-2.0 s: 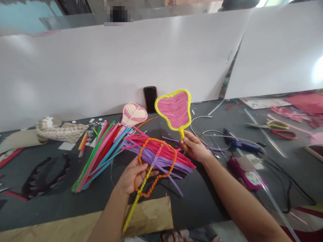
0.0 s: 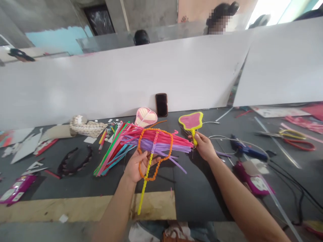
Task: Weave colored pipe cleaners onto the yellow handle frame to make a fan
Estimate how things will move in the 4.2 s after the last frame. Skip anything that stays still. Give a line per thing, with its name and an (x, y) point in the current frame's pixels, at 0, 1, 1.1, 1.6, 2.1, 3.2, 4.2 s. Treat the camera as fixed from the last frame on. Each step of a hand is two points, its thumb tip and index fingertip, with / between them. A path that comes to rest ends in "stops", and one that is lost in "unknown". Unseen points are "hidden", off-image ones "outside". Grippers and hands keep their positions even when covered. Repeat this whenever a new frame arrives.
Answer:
unfinished red and purple fan on orange frame with yellow handle: (153, 148) (168, 159) (168, 163) (167, 170) (167, 176) (153, 171) (153, 171)
single purple pipe cleaner: (210, 149) (210, 149) (210, 149) (210, 149) (210, 149) (194, 146) hidden
left hand: (150, 152)/(148, 146) (161, 165)/(159, 151) (156, 168)/(156, 153) unknown
right hand: (194, 133)/(190, 134) (168, 144)/(165, 145) (167, 147)/(164, 148) (174, 137)/(173, 132) (175, 157)/(169, 156) (184, 141)/(184, 142) (150, 157)/(151, 158)

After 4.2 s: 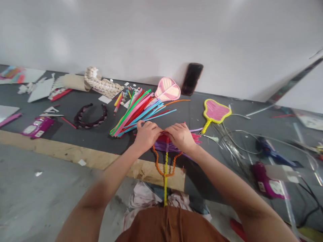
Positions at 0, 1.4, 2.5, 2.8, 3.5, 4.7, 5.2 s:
unfinished red and purple fan on orange frame with yellow handle: (167, 145) (167, 144) (167, 145) (167, 146) (167, 145) (162, 117) (155, 133)
single purple pipe cleaner: hidden hidden hidden hidden (207, 121) hidden (202, 125)
left hand: (161, 132)/(161, 132) (159, 136)/(167, 136) (169, 130)/(169, 133) (171, 125)/(167, 132) (169, 135)/(168, 135) (161, 104)/(158, 105) unknown
right hand: (167, 131)/(166, 133) (184, 134)/(183, 135) (186, 135)/(183, 136) (187, 133)/(184, 134) (212, 125)/(209, 124) (193, 118)/(185, 117) (176, 129)/(169, 121)

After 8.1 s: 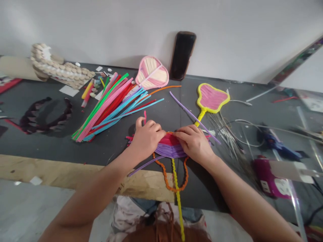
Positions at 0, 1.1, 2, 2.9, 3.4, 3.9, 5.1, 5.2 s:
unfinished red and purple fan on orange frame with yellow handle: (171, 148) (172, 147) (171, 146) (165, 136) (163, 136) stops
single purple pipe cleaner: (194, 118) (194, 118) (207, 105) (222, 114) (204, 142) (200, 140) (206, 143) (202, 146)
left hand: (158, 133)/(164, 136) (171, 148)/(170, 133) (168, 140)/(173, 129) (162, 133)/(167, 122) (144, 118)/(149, 118) (158, 141)/(159, 146) (158, 140)/(157, 143) (157, 139)/(156, 143)
right hand: (178, 136)/(171, 135) (172, 149)/(170, 132) (219, 119)/(215, 114) (230, 120)/(222, 117) (196, 143)/(191, 140) (193, 142)/(191, 145) (174, 149)/(172, 150) (170, 154)/(172, 155)

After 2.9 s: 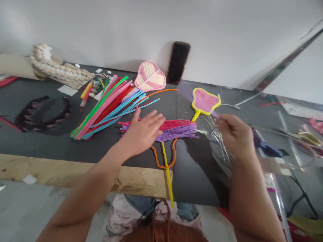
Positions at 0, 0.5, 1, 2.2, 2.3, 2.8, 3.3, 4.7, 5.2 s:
single purple pipe cleaner: (213, 114) (198, 140) (195, 138) (201, 141) (197, 143) (167, 142) (163, 143) (165, 140) (166, 139)
left hand: (160, 132)/(164, 122) (144, 117)/(148, 117) (156, 140)/(156, 144) (156, 138)/(155, 142) (155, 138)/(154, 142) (132, 130)/(132, 134) (138, 131)/(138, 131) (156, 138)/(158, 141) (159, 139)/(161, 140)
right hand: (221, 119)/(214, 117) (191, 141)/(187, 139) (189, 141)/(187, 144) (171, 147)/(169, 149) (167, 152)/(169, 153) (167, 153)/(169, 154) (170, 144)/(172, 145) (168, 140)/(170, 142) (168, 140)/(170, 141)

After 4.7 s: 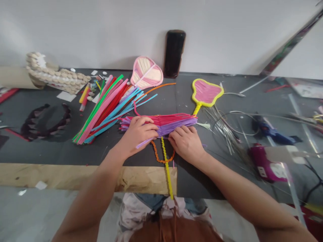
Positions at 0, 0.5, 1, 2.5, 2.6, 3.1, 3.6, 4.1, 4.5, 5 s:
single purple pipe cleaner: (167, 137) (167, 136) (169, 137) (171, 135) (171, 134) (169, 136) (166, 135) (163, 135) (162, 134) (160, 133)
right hand: (169, 136)/(172, 139) (170, 137)/(172, 138) (179, 136)/(178, 137) (183, 133)/(181, 128) (181, 134)/(179, 130) (175, 136)/(172, 137) (173, 135)/(169, 135) (167, 133)/(164, 135) (164, 133)/(164, 133) (162, 134)/(161, 136)

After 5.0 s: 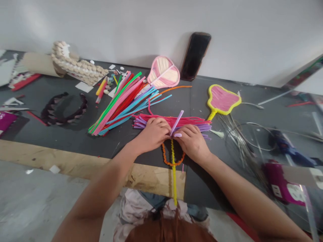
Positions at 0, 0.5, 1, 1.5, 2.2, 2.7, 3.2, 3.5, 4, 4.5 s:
single purple pipe cleaner: (172, 134) (173, 135) (174, 134) (175, 133) (175, 133) (174, 134) (172, 136) (172, 137) (184, 136) (182, 137)
left hand: (171, 136)/(170, 135) (171, 137)/(170, 136) (171, 134)/(170, 135) (176, 136)/(170, 137) (173, 134)/(169, 138) (170, 133)/(170, 137) (165, 131)/(163, 134) (164, 130)/(160, 133) (175, 146)/(184, 146) (163, 141)/(171, 138)
right hand: (175, 136)/(173, 137) (177, 136)/(172, 139) (174, 135)/(173, 136) (173, 136)/(173, 136) (177, 132)/(175, 134) (176, 134)/(173, 136) (179, 137)/(179, 140) (180, 139)/(180, 142) (180, 137)/(178, 140) (181, 137)/(179, 140)

